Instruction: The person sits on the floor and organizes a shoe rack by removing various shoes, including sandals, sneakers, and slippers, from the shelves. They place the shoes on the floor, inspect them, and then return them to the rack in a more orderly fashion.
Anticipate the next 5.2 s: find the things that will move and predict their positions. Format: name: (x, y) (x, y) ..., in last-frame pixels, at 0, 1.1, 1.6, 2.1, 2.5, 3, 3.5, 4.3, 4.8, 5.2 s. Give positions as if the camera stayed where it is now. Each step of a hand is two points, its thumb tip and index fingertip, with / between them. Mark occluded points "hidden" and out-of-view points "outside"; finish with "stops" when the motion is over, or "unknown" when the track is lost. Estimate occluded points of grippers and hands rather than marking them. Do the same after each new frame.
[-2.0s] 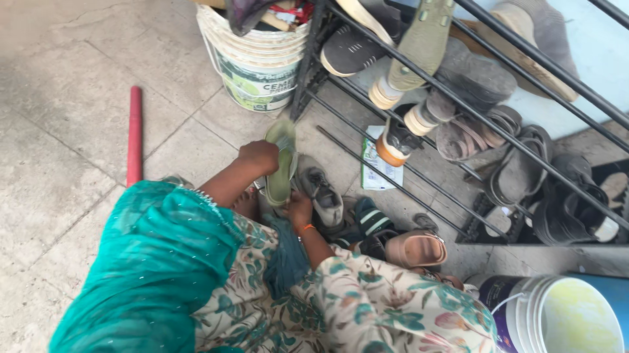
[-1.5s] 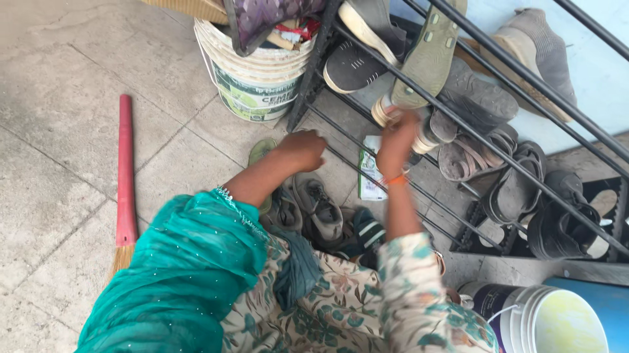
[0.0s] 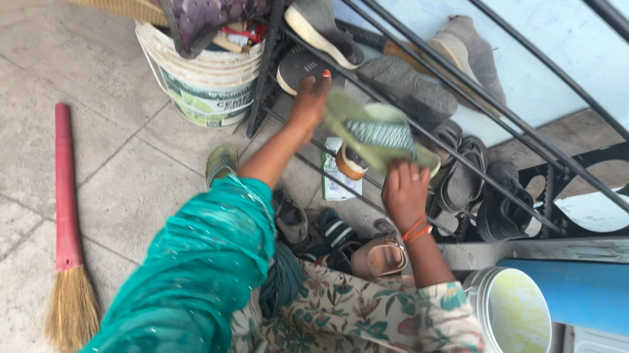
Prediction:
olive green sandal: (379, 135) (246, 211) (262, 203) (269, 192) stops
dark grey sneaker with white sole: (322, 31) (322, 31) (322, 31) (322, 31) (314, 17) (309, 17) (326, 44) (230, 177) (219, 153) (219, 152)
left hand: (327, 76)/(313, 79) (254, 223)/(243, 213) (262, 228)/(254, 211) (277, 196)/(272, 179) (311, 89)/(300, 78) (323, 85)/(325, 81) (295, 72)/(305, 77) (255, 134)/(241, 133) (301, 135)/(290, 128) (313, 107)/(313, 110)
right hand: (390, 175)/(391, 162) (285, 214)/(275, 188) (274, 247)/(279, 230) (302, 207)/(302, 204) (318, 61)/(331, 50) (298, 42)/(336, 17) (312, 86)/(344, 62) (244, 222)/(246, 196) (255, 181)/(254, 173) (319, 91)/(335, 91)

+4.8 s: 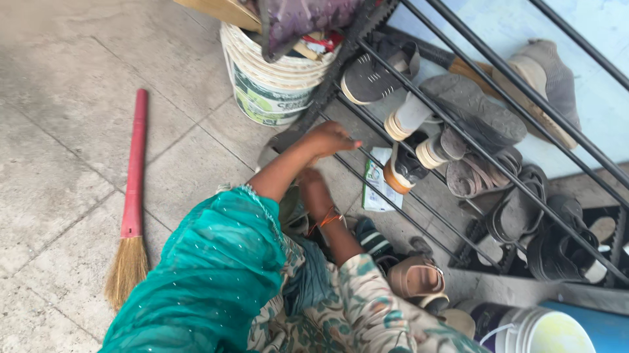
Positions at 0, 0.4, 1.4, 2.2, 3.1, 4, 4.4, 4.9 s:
dark grey sneaker with white sole: (376, 73) (376, 73) (367, 91) (289, 186) (289, 166) stops
light grey knit lace-up sneaker: (541, 90) (541, 90) (541, 90) (541, 90) (541, 90) (542, 102) (542, 103) (557, 109)
left hand: (357, 145)/(345, 136) (372, 119)/(371, 121) (359, 109)/(340, 103) (304, 136)/(290, 133) (434, 161)/(430, 144) (433, 152)/(428, 133) (435, 148)/(421, 127) (445, 144)/(415, 121)
right hand: (300, 181)/(300, 174) (373, 102)/(387, 104) (371, 137)/(370, 134) (295, 201)/(298, 200) (506, 152)/(512, 153) (511, 85)/(531, 66) (486, 91)/(540, 63) (498, 110)/(551, 76)

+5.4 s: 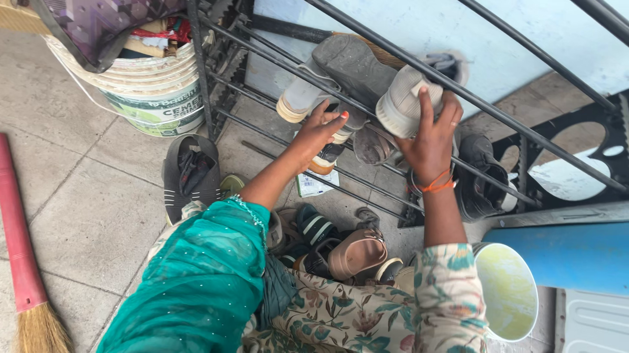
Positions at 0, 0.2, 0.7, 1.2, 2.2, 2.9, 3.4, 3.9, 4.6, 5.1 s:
dark grey sneaker with white sole: (192, 176) (192, 176) (192, 176) (192, 176) (200, 181) (165, 179) (153, 171) stops
light grey knit lace-up sneaker: (421, 93) (414, 124) (341, 156) (234, 167) (139, 162) (125, 202) (123, 183) (118, 189) stops
left hand: (345, 115)/(325, 100) (342, 125)/(333, 114) (310, 176)/(318, 167) (225, 189)/(221, 167) (118, 177)/(97, 174) (131, 220)/(117, 225) (157, 192)/(159, 189) (180, 179)/(174, 168) (351, 175)/(349, 158) (355, 185)/(352, 171)
right hand: (395, 133)/(424, 87) (387, 175)/(410, 140) (324, 217)/(310, 213) (238, 245)/(234, 223) (203, 239)/(204, 205) (189, 221)/(174, 204) (167, 211)/(162, 191) (286, 220)/(283, 208) (416, 199)/(423, 197) (423, 187)/(420, 185)

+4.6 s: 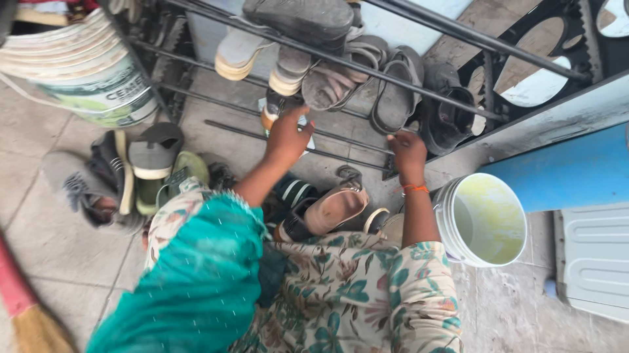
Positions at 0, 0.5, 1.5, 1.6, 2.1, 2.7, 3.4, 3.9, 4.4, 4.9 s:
dark grey slide sandal: (397, 91) (403, 95) (365, 141) (354, 145) (314, 165) (207, 152) (179, 113) (184, 123) stops
black shoe: (447, 110) (447, 110) (447, 110) (447, 110) (447, 110) (447, 110) (447, 110) (445, 104) (451, 114) (367, 127)
left hand: (314, 124)/(309, 107) (324, 137)/(319, 124) (346, 158)/(339, 164) (346, 169)/(341, 170) (302, 186)/(291, 178) (172, 133)/(147, 134) (241, 130)/(223, 134) (325, 141)/(315, 144) (327, 134)/(320, 144) (328, 135)/(319, 147)
right hand: (389, 139)/(397, 135) (398, 127)/(395, 127) (367, 179)/(361, 179) (349, 187)/(341, 188) (301, 204)/(294, 213) (229, 173)/(231, 177) (333, 162)/(325, 156) (428, 145)/(464, 124) (435, 141)/(449, 131) (358, 141)/(365, 134)

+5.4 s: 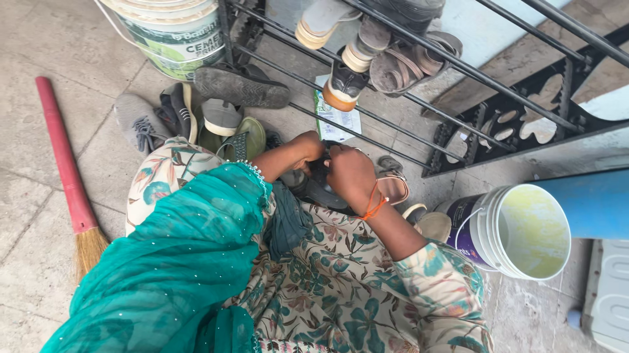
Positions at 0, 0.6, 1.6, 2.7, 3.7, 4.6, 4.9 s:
dark grey slide sandal: (242, 88) (242, 88) (242, 88) hidden (212, 79) (204, 83) (189, 84)
black shoe: (324, 176) (313, 150) stops
brown strappy sandal: (408, 66) (408, 66) (370, 109) (218, 88) (261, 91) (267, 104) (253, 95)
left hand: (324, 154)/(322, 155) (321, 128)/(320, 126) (355, 125)/(347, 121) (245, 110)/(229, 102) (216, 88)/(202, 74) (212, 90)/(198, 71) (197, 78)/(179, 68)
right hand: (329, 168)/(335, 160) (339, 159)/(337, 156) (363, 154)/(366, 155) (313, 146)/(310, 144) (252, 121)/(257, 80) (249, 119)/(240, 95) (255, 122)/(246, 91)

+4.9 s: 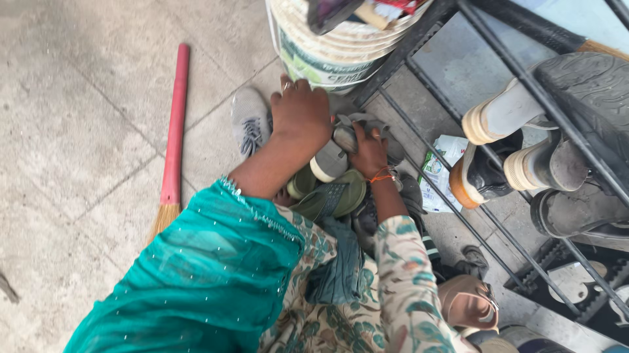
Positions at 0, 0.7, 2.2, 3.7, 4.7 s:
dark grey slide sandal: (310, 106) (260, 90) (275, 105) stops
brown strappy sandal: (366, 137) (321, 123) (298, 136) stops
dusty black shoe with grey sole: (588, 106) (588, 106) (588, 106) (564, 142) (613, 117)
left hand: (329, 117)/(315, 97) (323, 105)/(307, 79) (482, 188)/(470, 168) (532, 145)/(528, 121) (531, 158)/(532, 116)
right hand: (349, 156)/(354, 122) (250, 145)/(250, 123) (575, 188)/(559, 166) (535, 197)/(545, 188) (616, 173)/(616, 154)

